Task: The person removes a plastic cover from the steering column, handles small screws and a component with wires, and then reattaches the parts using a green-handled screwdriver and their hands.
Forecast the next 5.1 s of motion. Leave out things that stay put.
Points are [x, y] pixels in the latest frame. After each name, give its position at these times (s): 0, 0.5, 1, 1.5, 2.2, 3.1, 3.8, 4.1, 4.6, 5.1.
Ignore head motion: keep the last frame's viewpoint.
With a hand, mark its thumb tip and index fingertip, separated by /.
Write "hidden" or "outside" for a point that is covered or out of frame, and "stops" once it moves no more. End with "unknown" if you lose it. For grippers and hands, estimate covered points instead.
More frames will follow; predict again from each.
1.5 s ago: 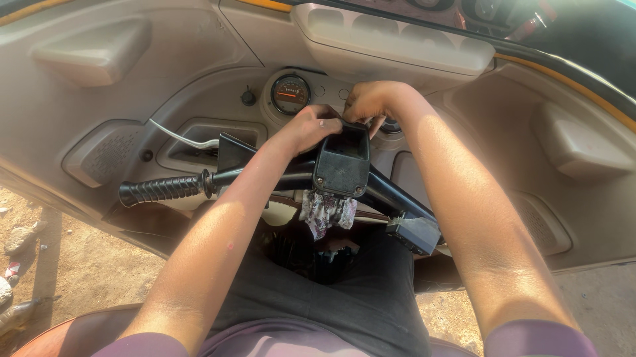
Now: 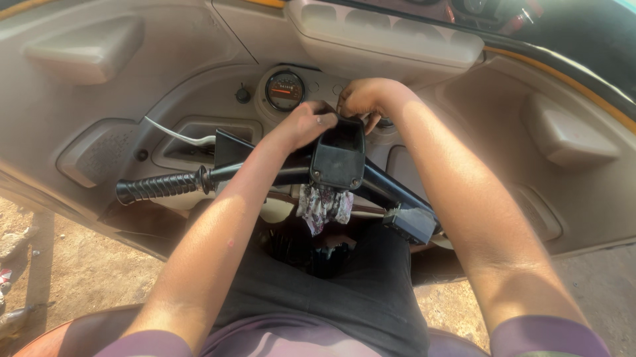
right hand: [345, 117]/[340, 116] [349, 112]/[346, 118] [345, 117]/[347, 117] [349, 110]/[343, 109] [346, 113]/[349, 114] [347, 110]/[346, 110] [345, 111]/[336, 100] [343, 109]/[346, 102] [346, 112]/[336, 94] [343, 109]/[348, 109]

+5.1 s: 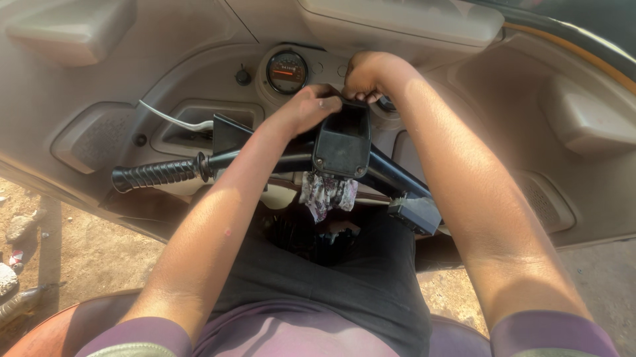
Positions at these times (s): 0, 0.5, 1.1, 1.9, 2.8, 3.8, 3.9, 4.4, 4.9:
green-handled screwdriver: hidden hidden hidden hidden hidden [405, 78] [401, 75] [373, 71] [371, 80]
left hand: [338, 105]/[341, 102] [338, 106]/[342, 101] [338, 107]/[343, 104] [335, 116]/[345, 111] [341, 120]/[346, 111] [328, 120]/[337, 113] stops
right hand: [350, 97]/[354, 98] [352, 96]/[341, 86] [354, 102]/[346, 90] [552, 352]/[555, 350] unknown

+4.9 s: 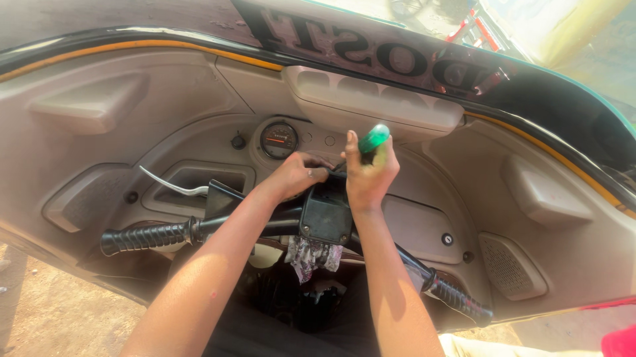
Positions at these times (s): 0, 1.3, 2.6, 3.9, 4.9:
green-handled screwdriver: [366, 146] [365, 135] [355, 134] [369, 138] [351, 130]
left hand: [324, 177]/[331, 170] [345, 156]/[351, 147] [345, 137]/[363, 102] [363, 142]/[369, 124] [351, 136]/[359, 120]
right hand: [350, 132]/[362, 142] [341, 129]/[360, 132] [377, 123]/[365, 100] [363, 130]/[367, 104] [353, 126]/[352, 101]

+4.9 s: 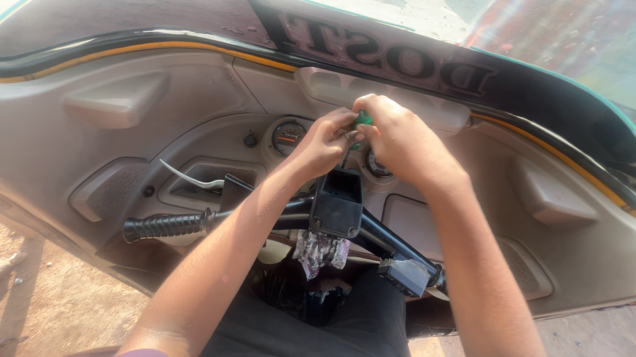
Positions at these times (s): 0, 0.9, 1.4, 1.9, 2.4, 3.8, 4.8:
green-handled screwdriver: [359, 130] [363, 130] [358, 132] [362, 135] [364, 130] [378, 120] [361, 124]
left hand: [359, 136]/[367, 120] [366, 141]/[374, 130] [372, 142]/[376, 134] [366, 149]/[375, 145] [363, 152]/[368, 152] [377, 134]/[386, 123] [368, 139]/[371, 128]
right hand: [361, 125]/[361, 102] [373, 131]/[361, 109] [368, 136]/[364, 115] [361, 124]/[352, 119] [378, 75]/[373, 120] [386, 72]/[389, 97] [359, 80]/[356, 105]

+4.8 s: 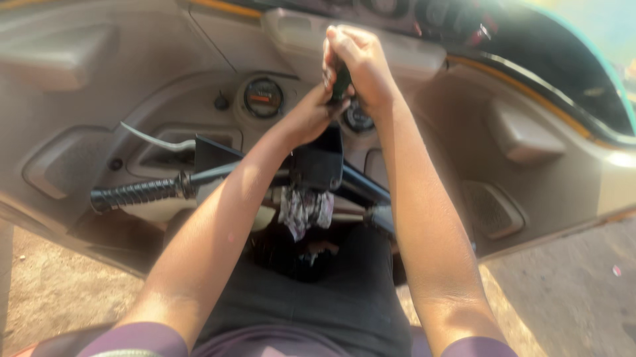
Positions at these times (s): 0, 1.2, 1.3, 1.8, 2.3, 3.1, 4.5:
green-handled screwdriver: [340, 84] [352, 107] [350, 105] [329, 86] [368, 93] [363, 106] [349, 93]
left hand: [348, 102]/[351, 91] [323, 129]/[324, 132] [324, 128]/[324, 132] [319, 127]/[322, 129] [313, 125]/[317, 133] [317, 138]/[317, 131] [314, 129]/[310, 117]
right hand: [335, 32]/[333, 61] [396, 51]/[376, 85] [394, 49]/[372, 77] [332, 48]/[317, 65] [416, 53]/[395, 91] [407, 72]/[390, 100] [361, 68]/[342, 72]

